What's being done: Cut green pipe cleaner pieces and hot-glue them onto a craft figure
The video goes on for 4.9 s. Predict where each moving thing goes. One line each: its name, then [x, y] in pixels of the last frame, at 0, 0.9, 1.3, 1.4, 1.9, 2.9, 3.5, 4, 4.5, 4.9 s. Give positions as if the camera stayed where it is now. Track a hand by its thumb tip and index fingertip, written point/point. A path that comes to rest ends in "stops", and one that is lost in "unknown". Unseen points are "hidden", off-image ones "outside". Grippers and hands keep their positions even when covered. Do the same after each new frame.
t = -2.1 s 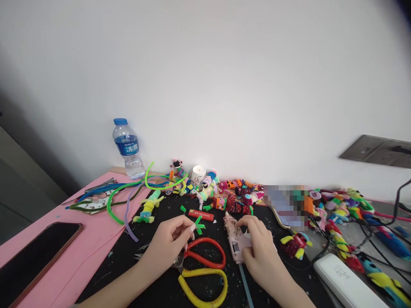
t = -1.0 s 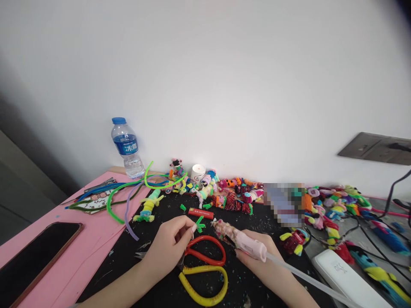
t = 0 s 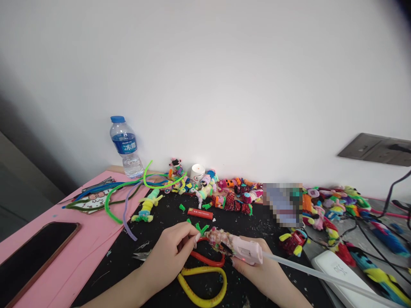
left hand: [197, 235]/[197, 247] [194, 232]/[196, 243] [193, 230]/[195, 239] [193, 230]/[195, 240] [195, 234]/[197, 245] [196, 235]/[198, 246] [196, 234]/[198, 243] [194, 233]/[200, 238] stops

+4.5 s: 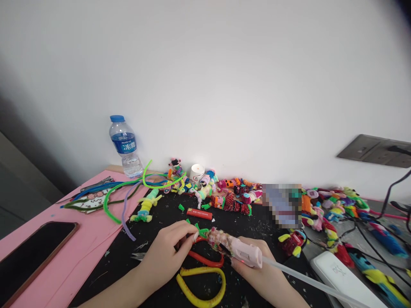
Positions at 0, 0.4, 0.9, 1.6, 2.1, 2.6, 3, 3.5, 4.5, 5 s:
pink hot glue gun: [238, 247] [236, 249] [239, 244] [231, 240] stops
small green pipe cleaner piece: [202, 231] [201, 231] [198, 226] [197, 226] [200, 230] [211, 250] stops
left hand: [194, 234]/[199, 240] [194, 233]/[199, 239] [191, 228]/[194, 233] [192, 228]/[192, 238] [195, 234]/[194, 245] [206, 250]/[204, 262] [206, 248]/[203, 261] [207, 249]/[205, 262] [207, 250]/[205, 263] [207, 252]/[205, 265]
right hand: [233, 257]/[244, 267] [232, 258]/[242, 268] [234, 250]/[240, 259] [249, 249]/[235, 227] [250, 247]/[238, 221] [225, 253]/[213, 244] [224, 256]/[214, 246] [225, 254]/[215, 248] [225, 252]/[217, 250] [226, 253]/[218, 251]

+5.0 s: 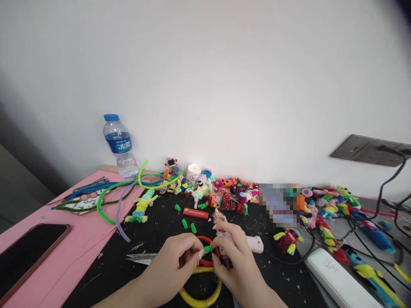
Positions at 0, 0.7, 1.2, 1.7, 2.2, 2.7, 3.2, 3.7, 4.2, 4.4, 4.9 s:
small green pipe cleaner piece: [208, 249] [209, 250] [209, 251] [208, 252] [207, 251] [190, 219] [187, 222] stops
left hand: [202, 251]/[200, 265] [202, 250]/[201, 263] [202, 252]/[201, 263] [202, 253]/[201, 266] [202, 251]/[202, 264] [183, 223]/[186, 230] [178, 225]/[179, 233] [176, 227]/[180, 231] [172, 215]/[181, 209] [172, 215]/[177, 215] [172, 214]/[179, 210]
right hand: [221, 252]/[213, 250] [220, 255]/[211, 249] [219, 255]/[209, 250] [219, 256]/[209, 252] [219, 254]/[209, 250] [227, 246]/[220, 233] [232, 245]/[225, 232] stops

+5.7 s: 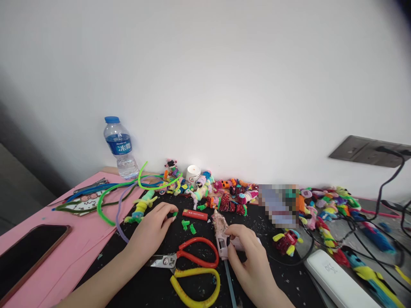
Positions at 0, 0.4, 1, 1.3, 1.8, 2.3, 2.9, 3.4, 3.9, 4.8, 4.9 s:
small green pipe cleaner piece: [174, 215] [197, 233] [207, 251] [207, 252] [206, 249] [207, 252] [205, 251] [208, 253] [208, 249] [193, 227] [193, 226]
left hand: [173, 216]/[179, 214] [192, 234]/[195, 227] [203, 252]/[208, 252] [203, 251]/[210, 262] [203, 249]/[208, 261] [203, 252]/[205, 264] [202, 251]/[204, 263] [203, 253]/[209, 264] [204, 251]/[208, 263] [186, 227]/[191, 238] [186, 227]/[190, 238]
right hand: [234, 245]/[226, 236] [226, 249]/[217, 239] [219, 253]/[210, 255] [220, 252]/[209, 252] [220, 252]/[210, 254] [217, 257]/[208, 255] [218, 258]/[208, 256] [219, 254]/[210, 255] [219, 252]/[211, 253] [248, 242]/[232, 224] [248, 247]/[232, 227]

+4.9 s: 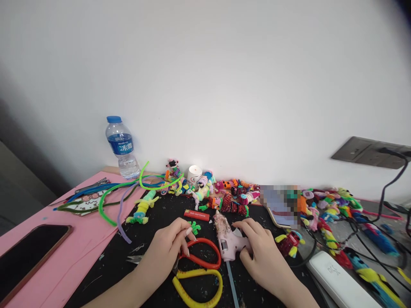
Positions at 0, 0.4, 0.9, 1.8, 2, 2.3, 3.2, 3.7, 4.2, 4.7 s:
small green pipe cleaner piece: [195, 228] [194, 224] [197, 230] [198, 231] [198, 231] [198, 231] [197, 230] [197, 228] [198, 230] [207, 248]
left hand: [188, 228]/[193, 239] [188, 226]/[191, 238] [191, 232]/[193, 246] [192, 234]/[195, 248] [192, 234]/[195, 248] [192, 234]/[193, 248] [190, 234]/[193, 246] [191, 232]/[194, 243] [194, 234]/[193, 246] [203, 249]/[200, 264]
right hand: [250, 248]/[234, 228] [247, 253]/[232, 233] [233, 254]/[236, 260] [229, 254]/[228, 255] [230, 255]/[229, 259] [231, 254]/[229, 258] [231, 253]/[227, 252] [235, 246]/[230, 243] [249, 254]/[230, 232] [234, 257]/[223, 230]

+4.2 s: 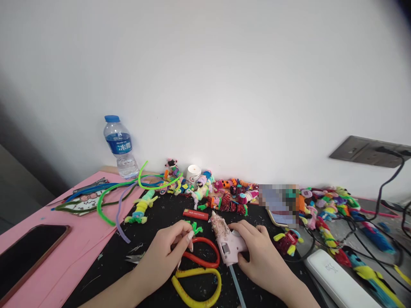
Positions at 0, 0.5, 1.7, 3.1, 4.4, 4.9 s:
small green pipe cleaner piece: [196, 228] [205, 247] [209, 259] stops
left hand: [193, 233]/[191, 245] [201, 248]/[198, 262] [204, 261]/[200, 274] [203, 260]/[201, 273] [201, 263]/[207, 263] [202, 261]/[205, 262]
right hand: [248, 252]/[228, 231] [233, 255]/[222, 229] [224, 261]/[209, 253] [221, 260]/[211, 260] stops

